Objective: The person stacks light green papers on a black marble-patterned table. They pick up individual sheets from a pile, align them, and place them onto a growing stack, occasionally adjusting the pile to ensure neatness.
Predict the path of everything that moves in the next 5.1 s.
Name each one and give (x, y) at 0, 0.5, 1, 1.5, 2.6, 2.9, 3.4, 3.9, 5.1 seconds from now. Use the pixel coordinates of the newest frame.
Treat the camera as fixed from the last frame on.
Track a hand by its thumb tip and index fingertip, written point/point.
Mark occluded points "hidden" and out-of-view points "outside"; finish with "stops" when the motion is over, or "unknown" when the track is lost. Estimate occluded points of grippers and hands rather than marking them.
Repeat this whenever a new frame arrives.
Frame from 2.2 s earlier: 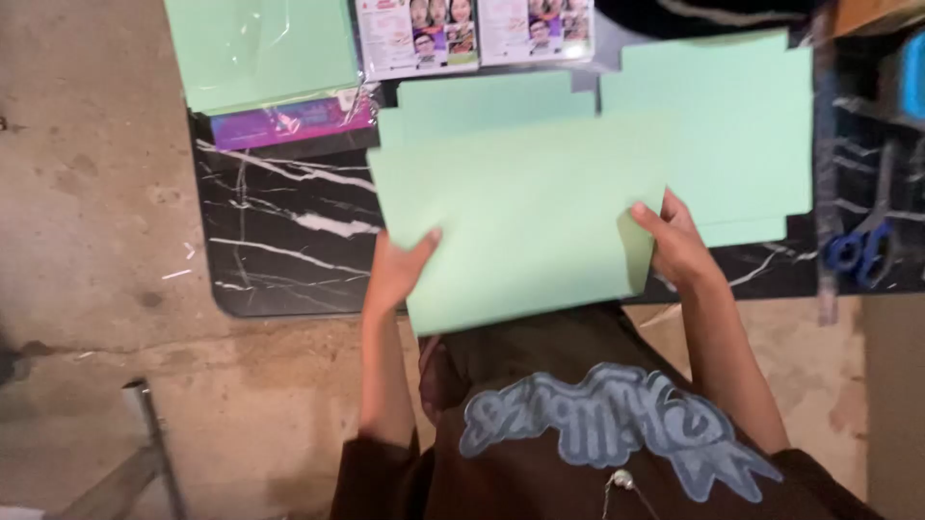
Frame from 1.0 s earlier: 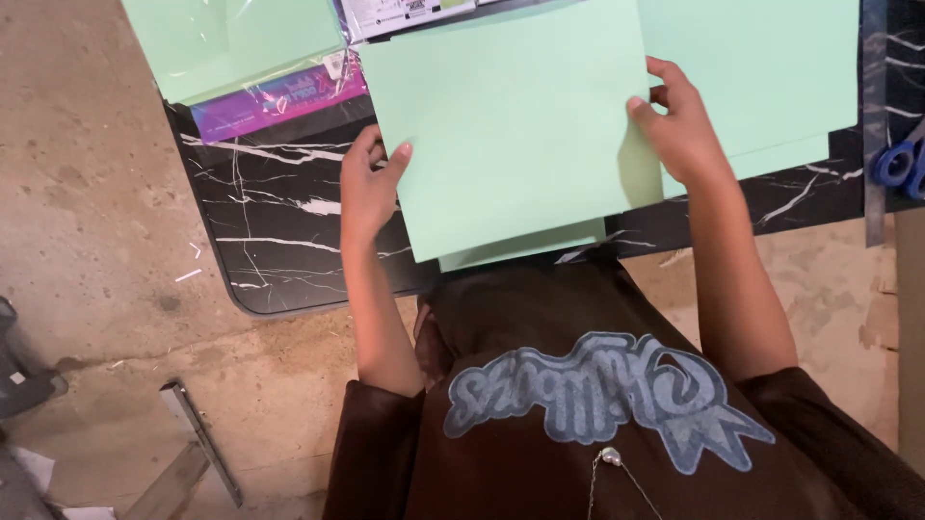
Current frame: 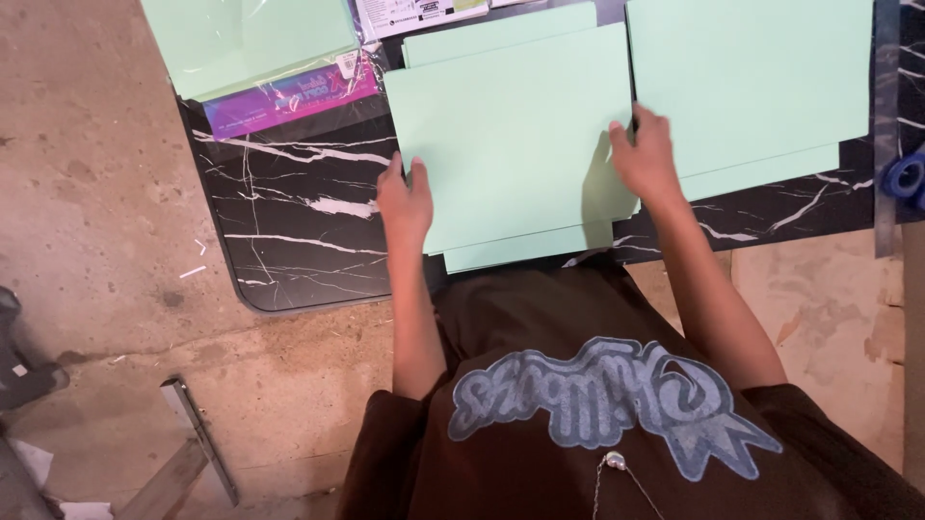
light green paper sheets: (752, 79) (752, 79) (752, 79) (698, 78) outside outside (797, 82) (797, 15) (518, 97)
left hand: (416, 161)/(397, 154) (415, 172)/(396, 151) (548, 125)/(522, 98) (688, 132)/(621, 106) (728, 43)/(671, 19) (751, 62)/(722, 56) (660, 102)/(642, 101) (652, 102)/(635, 85) (436, 144)/(431, 150)
right hand: (614, 128)/(634, 107) (605, 128)/(621, 106) (710, 108)/(737, 84) (769, 109)/(821, 81) outside outside (875, 69)/(889, 41) (868, 70)/(900, 32) (577, 126)/(580, 112)

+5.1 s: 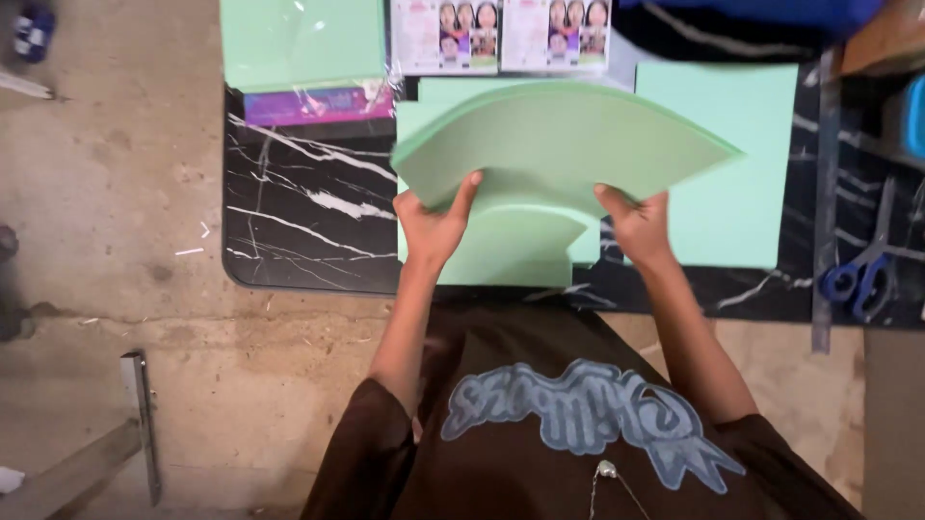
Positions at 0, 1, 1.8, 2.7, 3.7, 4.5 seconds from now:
light green paper sheets: (556, 152) (531, 180) (527, 177) (527, 172) (494, 159) (494, 159)
light green paper sheets: (715, 188) (715, 188) (715, 188) (715, 188) (713, 163) (803, 114)
left hand: (478, 178)/(471, 183) (459, 188)/(452, 183) (461, 190)/(449, 175) (430, 188)/(429, 189) (663, 157)/(609, 142) (714, 133)/(697, 111)
right hand: (601, 187)/(606, 175) (596, 192)/(619, 158) (599, 195)/(620, 171) (612, 189)/(618, 185) (750, 179)/(792, 178) (803, 159)/(814, 130)

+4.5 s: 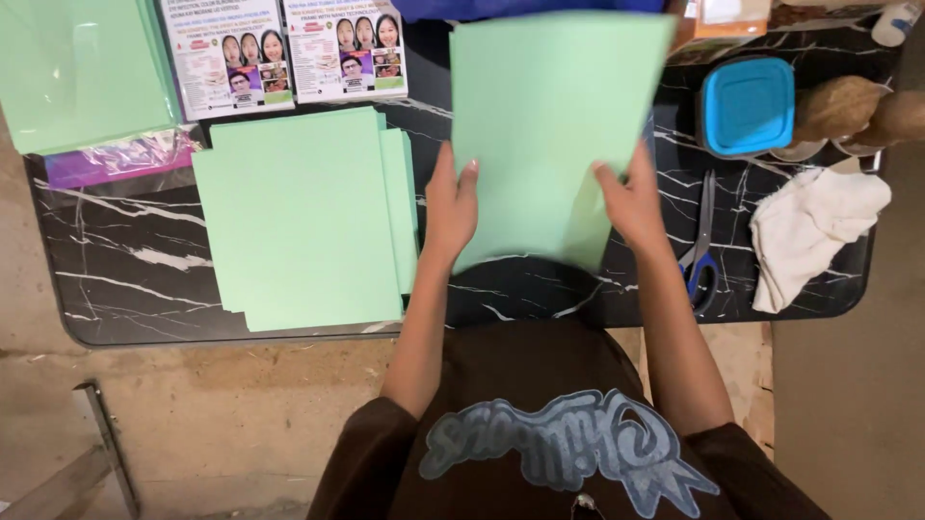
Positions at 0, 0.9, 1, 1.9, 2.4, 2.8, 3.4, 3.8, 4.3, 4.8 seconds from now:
light green paper sheets: (546, 142) (438, 189) (386, 261) (211, 258) (248, 234) (311, 230) (324, 219) (324, 217) (318, 217) hidden
left hand: (472, 162)/(460, 136) (363, 197)/(369, 176) (257, 259)/(279, 238) (162, 281)/(153, 270) (180, 250)/(164, 229) (250, 238)/(212, 227) (266, 232)/(240, 223) (242, 209)/(245, 211) (245, 204)/(228, 202) (115, 142)/(167, 143)
right hand: (594, 171)/(607, 137) (643, 160)/(740, 119) (598, 215)/(638, 145) (337, 249)/(347, 231) (372, 219)/(399, 177) (412, 212)/(444, 177) (429, 212)/(454, 196) (445, 220)/(452, 215) (436, 223)/(445, 211) (492, 236)/(512, 222)

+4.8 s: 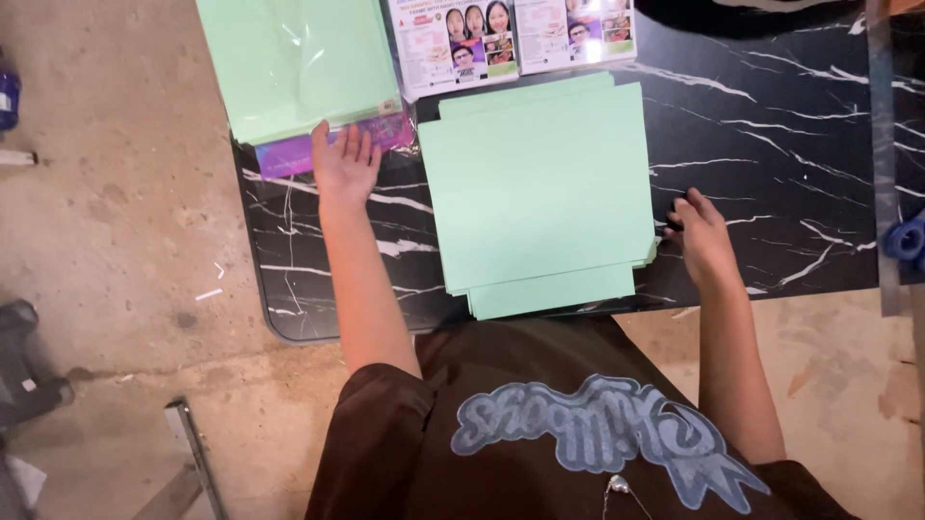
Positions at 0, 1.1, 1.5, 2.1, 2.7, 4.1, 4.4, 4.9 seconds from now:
left hand: (322, 123)/(347, 130) (447, 186)/(443, 202) (462, 195)/(443, 201) (454, 184)/(459, 211) (444, 187)/(460, 212) (449, 179)/(457, 204) (454, 180)/(458, 201) (441, 182)/(448, 188)
right hand: (681, 201)/(689, 191) (636, 181)/(653, 196) (624, 191)/(653, 198) (631, 185)/(633, 187) (637, 184)/(641, 175) (624, 178)/(633, 168) (623, 178)/(629, 166) (618, 181)/(624, 168)

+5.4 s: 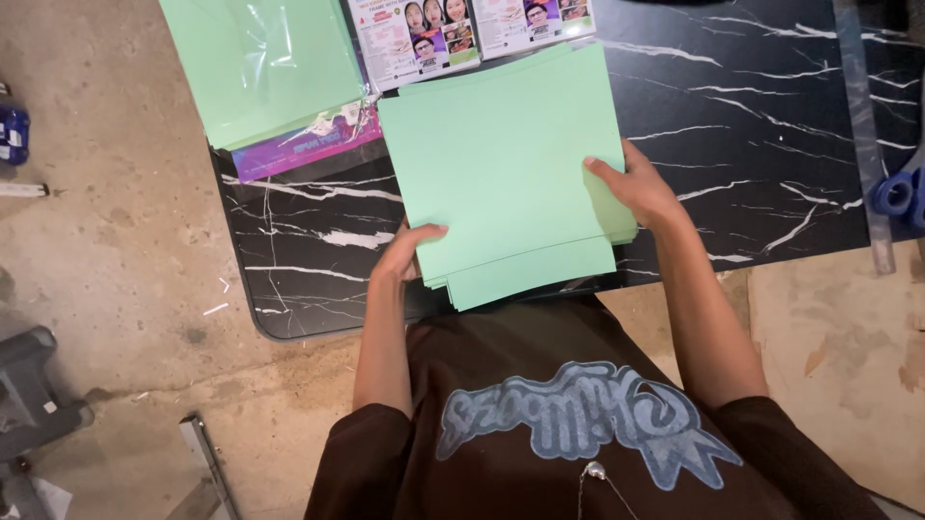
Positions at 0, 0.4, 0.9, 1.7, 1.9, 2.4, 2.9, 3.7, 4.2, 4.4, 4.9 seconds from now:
crisscrossed stack of light green paper: (509, 170) (502, 188) (503, 185) (493, 179) (508, 182) (502, 175) (498, 185) (506, 206) (506, 213) (504, 209) (517, 190)
left hand: (441, 226)/(429, 206) (444, 240)/(450, 229) (462, 253)/(476, 213) (434, 245)/(412, 212) (445, 239)/(425, 195) (430, 214)/(416, 215) (421, 151)/(404, 118) (429, 179)/(393, 148) (407, 237)/(409, 239) (405, 238)/(409, 234) (425, 224)/(421, 215)
right hand: (587, 161)/(599, 144) (588, 167)/(592, 158) (597, 194)/(576, 191) (591, 183)/(588, 143) (589, 185)/(593, 154) (581, 183)/(599, 154) (552, 140)/(562, 86) (565, 148)/(581, 96) (601, 209)/(615, 202) (600, 210)/(613, 195) (609, 198)/(626, 179)

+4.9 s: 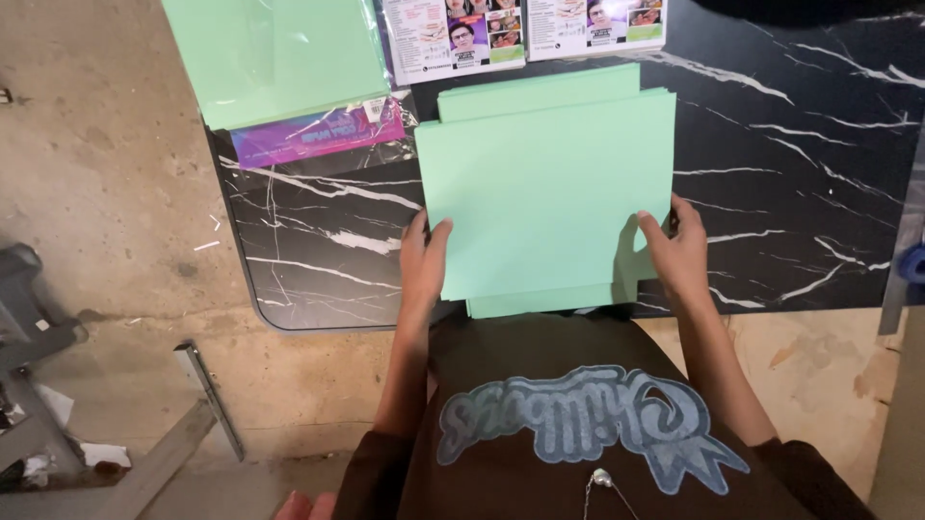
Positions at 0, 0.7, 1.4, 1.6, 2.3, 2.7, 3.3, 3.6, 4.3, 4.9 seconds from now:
crisscrossed stack of light green paper: (546, 194) (670, 181) (701, 152) (703, 151) (709, 159) (696, 157) (695, 152) (702, 154) (722, 160) (732, 158)
left hand: (444, 221)/(439, 207) (568, 200)/(561, 178) (586, 179)/(581, 143) (590, 178)/(575, 145) (571, 205)/(555, 188) (603, 258)/(597, 249) (582, 244)/(567, 255) (607, 213)/(558, 195) (683, 253)/(724, 153) (705, 266)/(749, 191)
right hand: (642, 215)/(662, 194) (755, 194)/(772, 182) (796, 178)/(817, 149) (808, 177)/(842, 146) (837, 200)/(877, 163) (789, 251)/(781, 249) (795, 242)/(802, 244) (783, 218)/(837, 183) (785, 119)/(813, 80) (725, 81)/(722, 63)

